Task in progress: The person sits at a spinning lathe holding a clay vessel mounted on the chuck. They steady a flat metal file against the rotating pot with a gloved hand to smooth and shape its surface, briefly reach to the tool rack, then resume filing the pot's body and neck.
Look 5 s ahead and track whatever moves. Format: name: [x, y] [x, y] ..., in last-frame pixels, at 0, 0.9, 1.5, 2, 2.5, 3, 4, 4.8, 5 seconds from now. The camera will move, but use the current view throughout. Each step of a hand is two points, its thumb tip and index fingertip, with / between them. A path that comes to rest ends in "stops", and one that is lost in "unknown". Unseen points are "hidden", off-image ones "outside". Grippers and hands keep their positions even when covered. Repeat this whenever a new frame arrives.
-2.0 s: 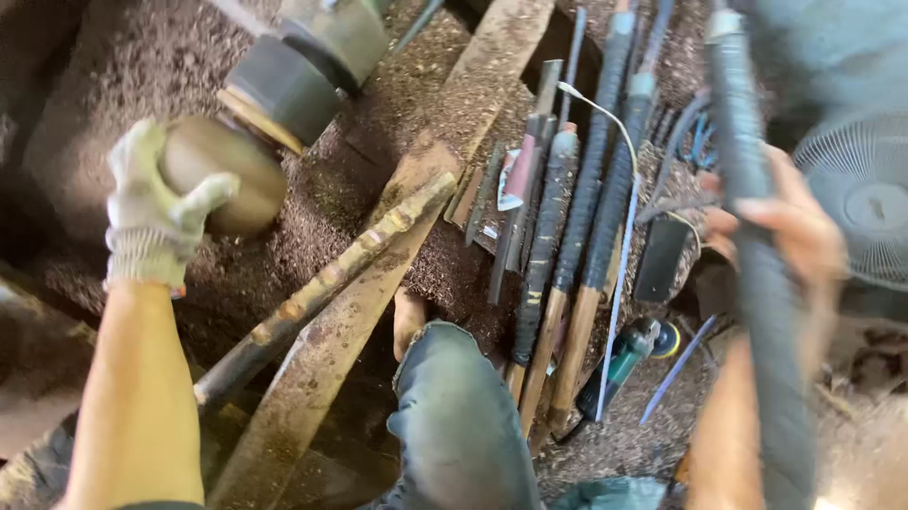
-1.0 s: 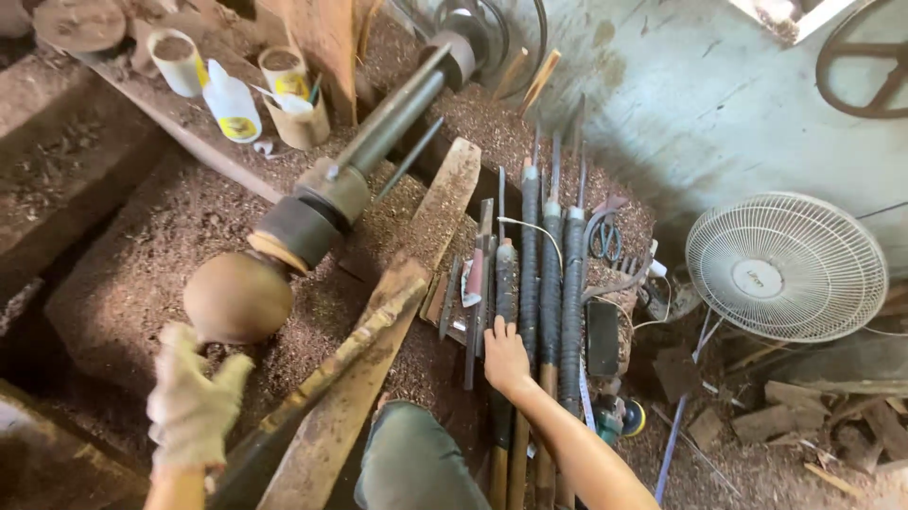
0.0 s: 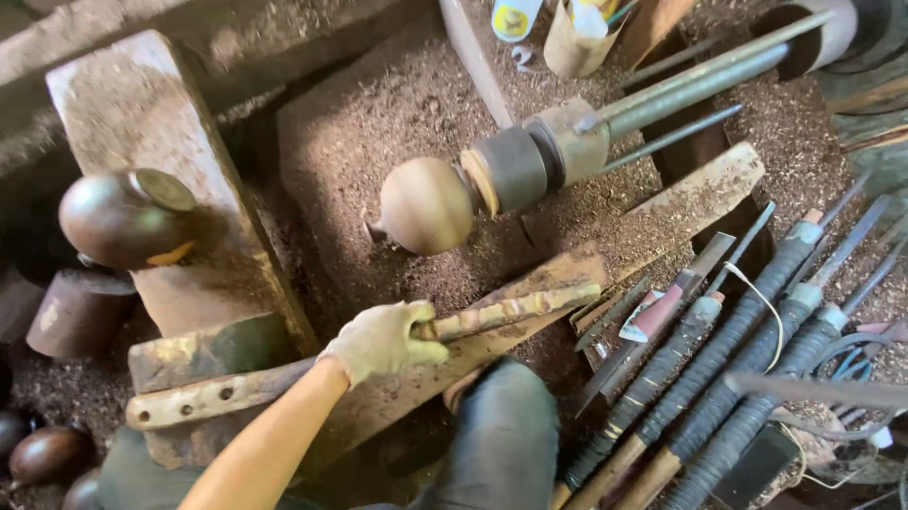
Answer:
flat metal scraper: hidden [476, 274] [474, 264] [473, 262] [473, 262] [471, 260] [469, 261] [494, 233] [497, 233]
left hand: [445, 354]/[428, 319] [460, 225]/[472, 233] [455, 211]/[460, 218] [455, 210]/[462, 217] [455, 209]/[461, 216] [455, 208]/[461, 217] [454, 209]/[460, 215] stops

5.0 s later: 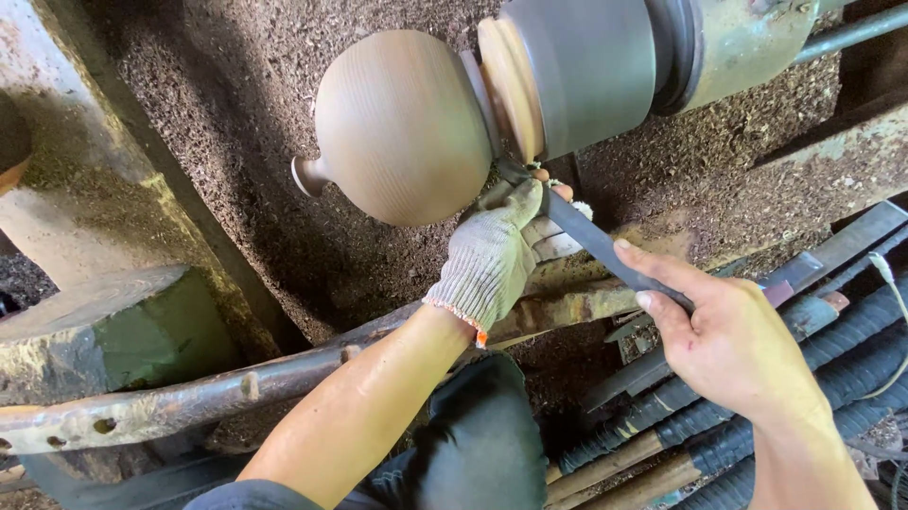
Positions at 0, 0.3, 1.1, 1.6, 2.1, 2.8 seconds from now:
flat metal scraper: [596, 241] [568, 261] [538, 276] [551, 267] [606, 250] [616, 338]
left hand: [529, 184]/[545, 176] [528, 177]/[544, 185] [532, 176]/[538, 192] [534, 175]/[542, 189] [537, 185]/[550, 182] [593, 130]/[585, 66]
right hand: [641, 298]/[624, 247] [597, 338]/[595, 284] [538, 335]/[549, 288] [570, 333]/[574, 286] [648, 305]/[627, 253] [612, 390]/[623, 360]

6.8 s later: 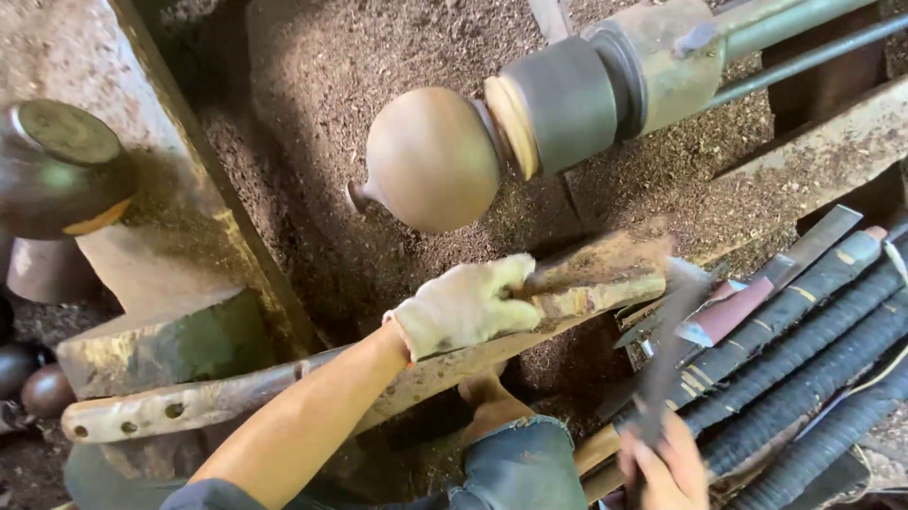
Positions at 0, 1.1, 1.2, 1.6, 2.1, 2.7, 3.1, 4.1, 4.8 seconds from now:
notched wooden tool-rest bar: [369, 354] [328, 352] [328, 352] [328, 352] [328, 352] [328, 352] [328, 352] [371, 344] [349, 333]
flat metal scraper: hidden [514, 271] [514, 272] [507, 278] [507, 284] [517, 263] [529, 260] [791, 406] hidden
left hand: [532, 319]/[530, 272] [487, 202]/[498, 207] [489, 203]/[499, 209] [483, 207]/[483, 208] [481, 208]/[484, 211] [483, 206]/[497, 211] [485, 211]/[502, 212] [436, 374]/[425, 308] [321, 385]/[316, 345]

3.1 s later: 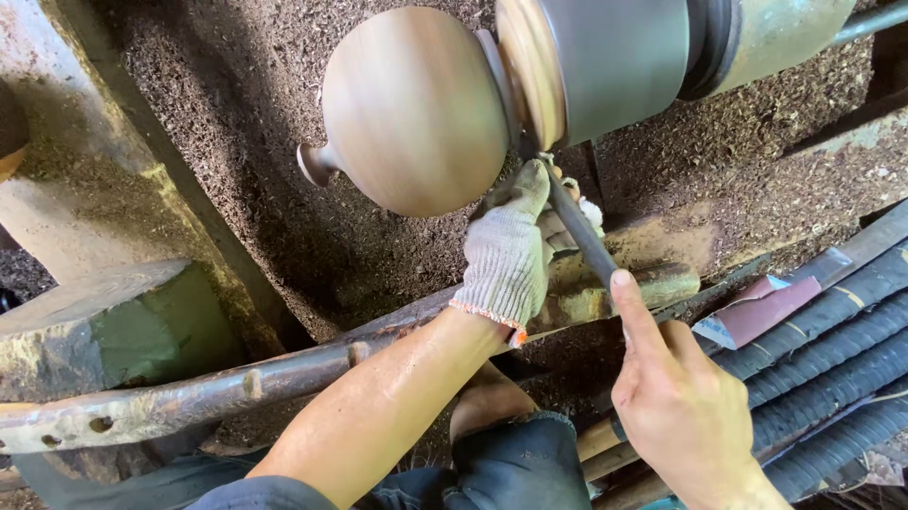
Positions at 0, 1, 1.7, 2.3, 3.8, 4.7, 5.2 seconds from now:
notched wooden tool-rest bar: [331, 363] [387, 339] [349, 315] [386, 380] [307, 401] stops
flat metal scraper: [583, 238] [831, 409] hidden hidden hidden hidden hidden
long flat metal file: hidden hidden [710, 371] [818, 389] [538, 335] [551, 315] [533, 317]
left hand: [536, 172]/[555, 175] [468, 378]/[457, 295] [318, 383]/[310, 331] [416, 446]/[392, 327] [446, 215]/[469, 210] [477, 186]/[488, 198] [469, 190]/[476, 200]
right hand: [632, 348]/[624, 281] [769, 446]/[803, 437] [635, 403]/[642, 399] [740, 460]/[743, 438] [566, 424]/[567, 368] [590, 410]/[596, 363] [574, 414]/[577, 367]

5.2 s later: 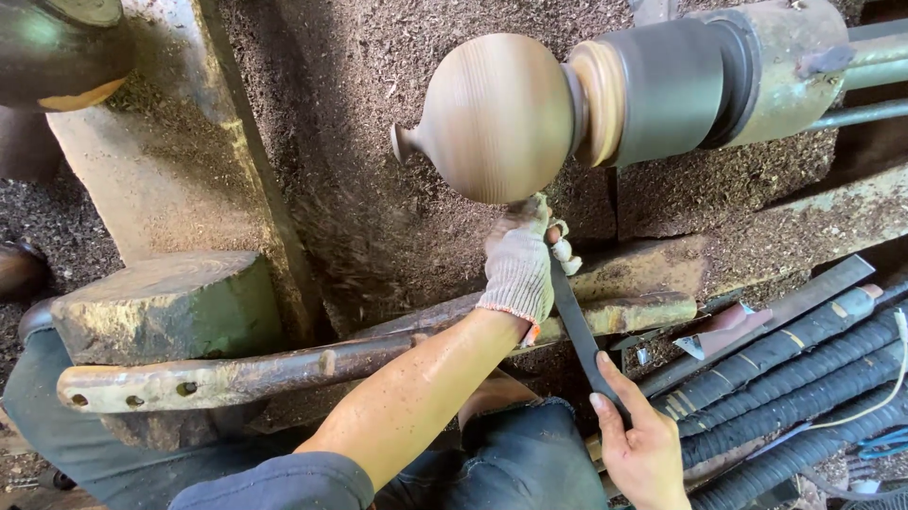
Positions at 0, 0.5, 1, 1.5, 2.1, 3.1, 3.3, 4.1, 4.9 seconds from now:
long flat metal file: [572, 315] [569, 322] [572, 330] [575, 327] [603, 317] [596, 294] [599, 295] [611, 287] [586, 305]
left hand: [545, 199]/[547, 209] [530, 208]/[531, 211] [529, 209]/[530, 216] [535, 206]/[541, 220] [566, 206]/[566, 212] [536, 188]/[540, 196] [536, 188]/[547, 197] [547, 184]/[556, 190] [536, 188]/[540, 205]
right hand: [598, 398]/[606, 359] [598, 404]/[598, 358] [607, 401]/[601, 355] [606, 410]/[604, 361] [644, 416]/[645, 364] [639, 374]/[636, 328] [648, 373]/[646, 328] [658, 369]/[665, 325] [621, 376]/[629, 333]

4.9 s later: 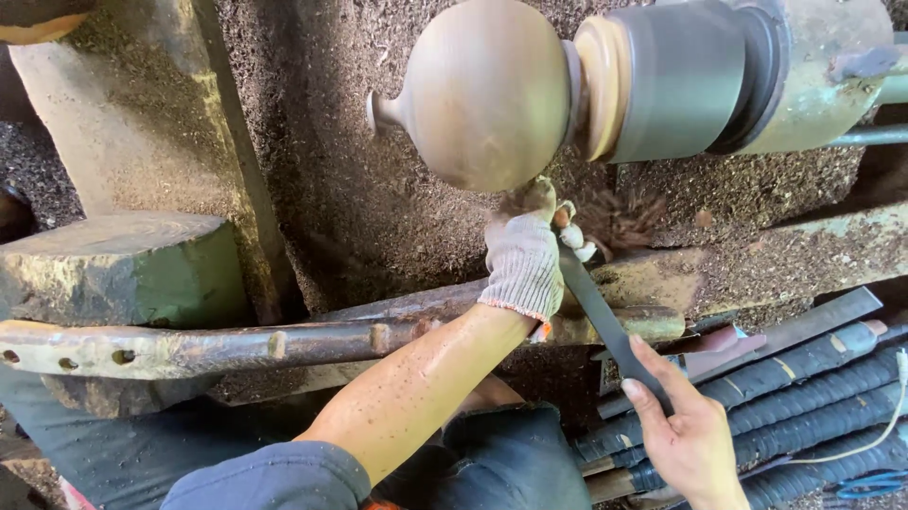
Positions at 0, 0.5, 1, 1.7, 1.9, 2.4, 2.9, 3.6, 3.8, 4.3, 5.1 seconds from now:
long flat metal file: [596, 309] [605, 303] [638, 298] [641, 276] [640, 275] [623, 272] [610, 289] [606, 304] [609, 307] [654, 301] [645, 280]
left hand: [551, 185]/[554, 202] [554, 194]/[553, 202] [571, 171]/[577, 184] [582, 159]/[598, 173] [580, 159]/[596, 173] [568, 159]/[582, 174] [553, 174]/[564, 189] [532, 190]/[551, 195] [535, 186]/[547, 194] [564, 181]/[570, 195] [586, 161]/[597, 171]
right hand: [629, 385]/[640, 341] [646, 389]/[648, 343] [676, 376]/[690, 330] [696, 372]/[700, 325] [690, 372]/[696, 326] [677, 369]/[683, 325] [658, 374]/[665, 331] [645, 382]/[652, 335] [646, 380]/[651, 335] [702, 375]/[700, 323] [694, 377]/[701, 331]

